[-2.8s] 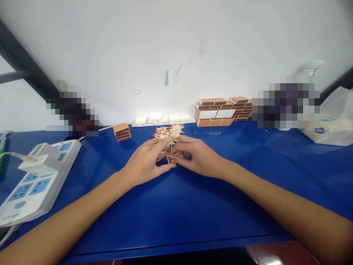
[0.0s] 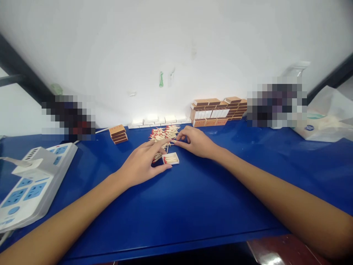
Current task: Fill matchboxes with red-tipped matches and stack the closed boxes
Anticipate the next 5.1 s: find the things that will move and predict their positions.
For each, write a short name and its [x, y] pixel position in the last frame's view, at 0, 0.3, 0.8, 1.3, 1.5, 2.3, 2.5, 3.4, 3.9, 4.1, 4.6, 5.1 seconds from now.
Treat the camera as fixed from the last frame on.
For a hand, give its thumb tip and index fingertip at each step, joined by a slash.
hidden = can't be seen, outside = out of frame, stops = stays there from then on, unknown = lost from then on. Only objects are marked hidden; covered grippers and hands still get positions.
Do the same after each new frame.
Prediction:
red-tipped match: [173, 141] [176, 142] [176, 143] [169, 150] hidden hidden hidden hidden hidden hidden hidden hidden
left hand: [171, 166]/[172, 140] [170, 165]/[173, 140] [170, 165]/[173, 140] [167, 160]/[167, 135] [168, 160]/[167, 136] stops
right hand: [176, 143]/[180, 142] [179, 141]/[182, 143] [180, 141]/[183, 143] [173, 150]/[176, 151] [172, 157]/[174, 157] [172, 157]/[174, 158] [173, 156]/[174, 157] [170, 157]/[172, 158] [180, 143]/[183, 143] [183, 144]/[185, 146] [183, 147]/[186, 148] [184, 140]/[185, 142]

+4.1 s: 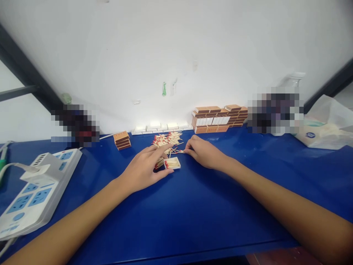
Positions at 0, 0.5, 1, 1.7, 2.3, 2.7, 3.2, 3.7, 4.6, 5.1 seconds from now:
white matchbox tray: [172, 163] [172, 164] [171, 162] [172, 164] [173, 163] [173, 161] [172, 160] [172, 160] [168, 154] [169, 155]
red-tipped match: [180, 152] [179, 153] [180, 147] [172, 162] hidden hidden hidden hidden hidden hidden
red-tipped match: hidden hidden hidden hidden hidden [178, 145] [180, 148] [173, 154] hidden hidden
left hand: [171, 169]/[174, 145] [171, 169]/[174, 145] [170, 168]/[172, 144] [172, 169]/[172, 145] [172, 168]/[173, 145] [172, 167]/[173, 143] [171, 166]/[172, 143] [170, 166]/[172, 142] [166, 159]/[166, 138] [167, 160]/[166, 138]
right hand: [185, 150]/[187, 152] [185, 153]/[188, 154] [186, 146]/[187, 148] [175, 162]/[175, 162] [175, 161]/[175, 162] [181, 146]/[184, 147] [185, 146]/[186, 148] [178, 152]/[178, 151] [176, 158]/[175, 155] [178, 158]/[181, 159]

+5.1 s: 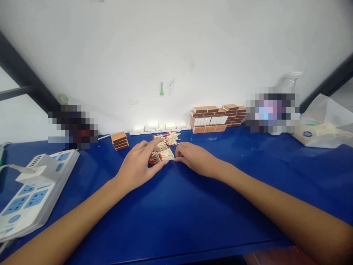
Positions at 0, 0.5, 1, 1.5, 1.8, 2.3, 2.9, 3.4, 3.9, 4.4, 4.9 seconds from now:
red-tipped match: hidden hidden [182, 166] [182, 166] [182, 166] [182, 166] [182, 166] [181, 168] [170, 156] hidden hidden
red-tipped match: hidden hidden hidden [176, 144] [178, 142] [167, 151] hidden hidden hidden hidden hidden
red-tipped match: hidden hidden hidden hidden hidden hidden hidden hidden hidden [175, 146] [169, 149]
left hand: [165, 161]/[164, 138] [165, 162]/[166, 140] [166, 163]/[166, 140] [166, 162]/[165, 140] [166, 162]/[166, 140] [169, 161]/[165, 140] [165, 160]/[163, 139] [163, 157]/[161, 138] [169, 166]/[168, 144] [167, 164]/[167, 143] [167, 164]/[166, 142]
right hand: [176, 159]/[179, 159] [177, 159]/[179, 161] [178, 156]/[180, 159] [180, 145]/[174, 145] [179, 144]/[178, 144] [168, 150]/[170, 152] [174, 147]/[174, 148] [180, 167]/[182, 169] [174, 155]/[177, 158] [181, 144]/[183, 145] [173, 151]/[174, 153]

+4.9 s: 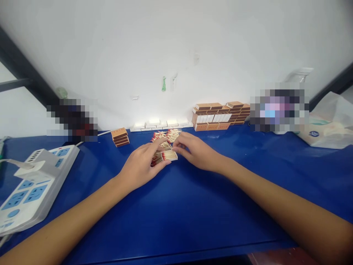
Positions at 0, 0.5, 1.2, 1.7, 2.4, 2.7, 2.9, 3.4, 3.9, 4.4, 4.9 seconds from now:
white matchbox tray: [169, 156] [170, 158] [166, 152] [156, 141] [160, 147] [169, 154] [169, 157] [170, 156] [170, 158] [159, 143] [161, 146]
red-tipped match: hidden hidden hidden [157, 167] [171, 154] [167, 151] hidden hidden hidden hidden hidden
left hand: [168, 161]/[167, 139] [169, 164]/[170, 142] [165, 157]/[164, 135] [155, 146]/[153, 127] [161, 151]/[157, 132] [169, 160]/[168, 137] [170, 162]/[170, 139] [169, 162]/[170, 139] [169, 164]/[171, 140] [159, 148]/[155, 130] [161, 150]/[158, 132]
right hand: [175, 148]/[176, 151] [176, 146]/[177, 147] [172, 147]/[172, 150] [159, 166]/[160, 165] [171, 153]/[174, 154] [170, 150]/[172, 151] [168, 153]/[171, 154] [175, 151]/[175, 153] [174, 153]/[172, 156] [167, 163]/[166, 161] [167, 162]/[170, 163]

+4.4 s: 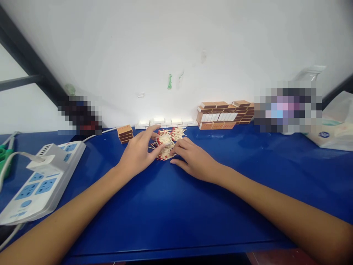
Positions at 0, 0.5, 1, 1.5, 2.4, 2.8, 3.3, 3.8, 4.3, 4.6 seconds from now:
white matchbox tray: [164, 140] [166, 143] [173, 153] [175, 154] [168, 146] [175, 154] [174, 155] [175, 154] [164, 138] [165, 139]
red-tipped match: hidden [169, 160] [173, 147] [173, 150] hidden hidden hidden hidden hidden hidden
left hand: [164, 145]/[161, 127] [166, 147]/[164, 129] [172, 157]/[173, 134] [175, 159]/[176, 136] [167, 152]/[167, 131] [174, 159]/[177, 137] [175, 160]/[177, 138] [175, 160]/[176, 137] [163, 144]/[161, 126] [163, 144]/[161, 126]
right hand: [172, 160]/[171, 158] [172, 159]/[174, 160] [178, 145]/[181, 147] [177, 149]/[179, 151] [177, 149]/[179, 151] [178, 149]/[178, 151] [177, 151]/[177, 152] [177, 151]/[180, 153] [176, 151]/[177, 152] [169, 160]/[169, 157]

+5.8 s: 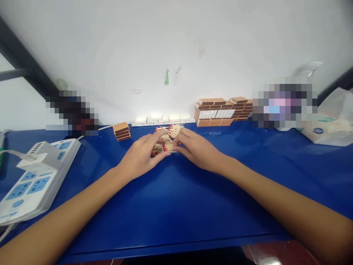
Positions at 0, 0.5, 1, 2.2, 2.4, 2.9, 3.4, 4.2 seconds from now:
white matchbox tray: [170, 147] [170, 148] [172, 150] [171, 150] [170, 147] [169, 145] [163, 138] [167, 144]
brown matchbox sleeve: [239, 99] [239, 99] [239, 99] [239, 99] [239, 99] [242, 100] [185, 138] [182, 141]
left hand: [170, 153]/[169, 132] [170, 153]/[170, 132] [172, 156]/[173, 134] [170, 156]/[171, 133] [169, 154]/[169, 131] [166, 151]/[166, 129] [164, 145]/[159, 125] [166, 150]/[164, 129]
right hand: [174, 147]/[176, 149] [176, 146]/[176, 149] [175, 147]/[174, 150] [173, 149]/[171, 150] [201, 113]/[201, 115] [233, 101]/[245, 103] [181, 145]/[192, 137] [183, 150]/[183, 138]

